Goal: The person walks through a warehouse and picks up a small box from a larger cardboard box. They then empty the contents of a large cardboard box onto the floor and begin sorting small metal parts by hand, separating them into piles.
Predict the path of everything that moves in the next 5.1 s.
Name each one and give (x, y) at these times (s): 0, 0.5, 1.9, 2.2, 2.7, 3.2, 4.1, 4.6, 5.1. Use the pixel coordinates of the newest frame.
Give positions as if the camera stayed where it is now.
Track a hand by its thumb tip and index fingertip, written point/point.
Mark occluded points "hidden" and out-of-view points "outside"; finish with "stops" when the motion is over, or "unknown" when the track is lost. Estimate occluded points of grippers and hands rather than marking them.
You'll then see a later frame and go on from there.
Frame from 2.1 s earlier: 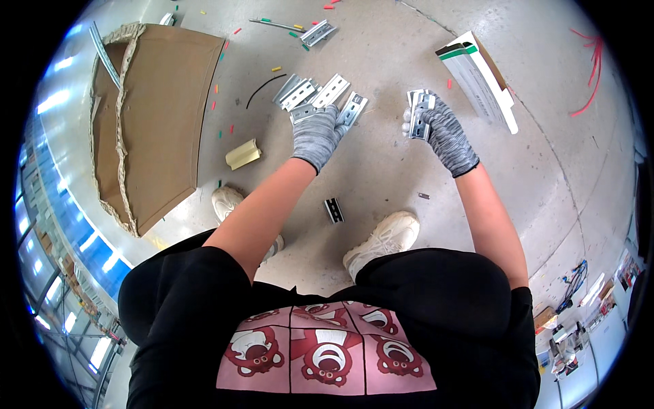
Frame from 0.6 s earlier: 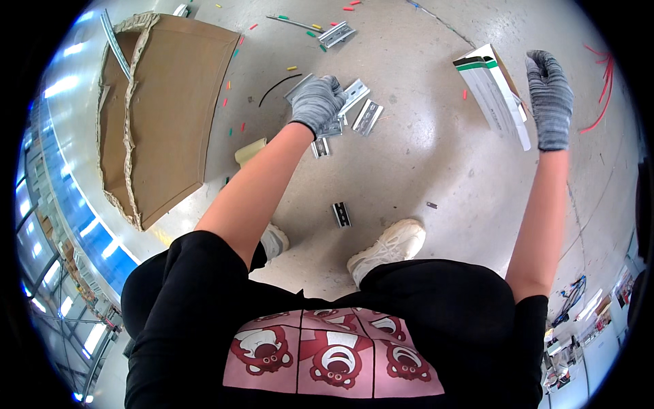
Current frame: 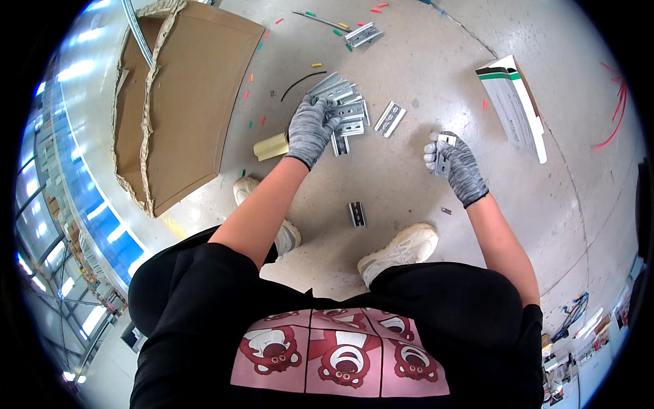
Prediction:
short silver slotted rail: (443, 154) (425, 136) (437, 136) (434, 139) (430, 136) (442, 152) hidden hidden hidden
short silver slotted rail: hidden hidden hidden hidden hidden (317, 122) (308, 111) stops
left hand: (339, 119)/(332, 106) (407, 150)/(400, 145) (349, 95)/(346, 90) (322, 91)/(314, 83) (394, 124)/(388, 116) (312, 119)/(306, 119) (292, 74)/(293, 74) (293, 80)/(296, 74) (305, 108)/(303, 93)
right hand: (439, 140)/(433, 137) (412, 132)/(412, 133) (426, 135)/(424, 129) (425, 135)/(422, 127) (421, 127)/(417, 122) (432, 137)/(427, 136) (522, 104)/(524, 99) (537, 102)/(535, 91) (565, 105)/(558, 87)

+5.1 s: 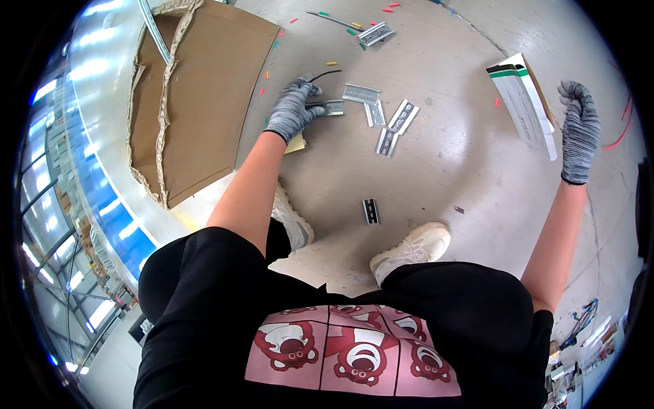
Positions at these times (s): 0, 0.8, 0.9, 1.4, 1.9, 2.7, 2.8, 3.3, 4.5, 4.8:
short silver slotted rail: (326, 107) (314, 71) (311, 71) (320, 71) (335, 48) (348, 25) (357, 22) (356, 24) (346, 25) hidden
short silver slotted rail: (361, 94) (355, 94) (356, 98) (364, 88) (394, 86) (406, 78) (406, 78) (406, 78) (555, 82) hidden
left hand: (318, 106)/(316, 91) (288, 64)/(321, 63) (277, 63)/(320, 60) (285, 62)/(330, 61) (322, 21)/(348, 44) (353, 35)/(352, 30) (357, 28)/(358, 23) (330, 2)/(364, 20) (340, 7)/(354, 22) (382, 42)/(376, 24)
right hand: (573, 100)/(566, 82) (368, 83)/(365, 80) (367, 85)/(365, 82) (374, 89)/(377, 85) (400, 89)/(402, 81) (434, 109)/(440, 103) (437, 121)/(442, 117) (422, 92)/(424, 88) (568, 90)/(571, 91) (474, 106)/(472, 94)

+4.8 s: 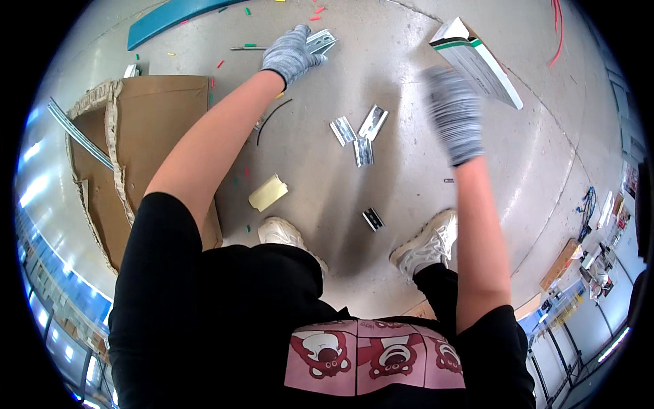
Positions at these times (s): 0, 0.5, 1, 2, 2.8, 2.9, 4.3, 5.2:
short silver slotted rail: (373, 122) (380, 124) (380, 135) hidden hidden hidden hidden hidden
short silver slotted rail: (342, 131) (342, 131) (342, 131) hidden (337, 117) (336, 119) hidden hidden
short dark metal rail: (372, 219) (372, 219) (372, 219) (372, 219) (347, 151) (339, 155) hidden hidden
small white box with green stripe: (475, 61) (475, 61) (475, 61) (475, 61) (475, 61) (475, 61) (475, 61) (443, 80)
left hand: (319, 53)/(305, 36) (313, 48)/(303, 31) (319, 63)/(311, 46) (358, 154)/(368, 148) (350, 148)/(355, 143) (345, 151)/(349, 141) (145, 217)/(119, 210) (150, 213)/(121, 213)
right hand: (436, 88)/(430, 77) (394, 131)/(393, 124) (391, 147)/(388, 142) (486, 103)/(492, 98) (356, 151)/(354, 152) (349, 149)/(347, 151) (133, 85)/(121, 76) (459, 96)/(468, 90)

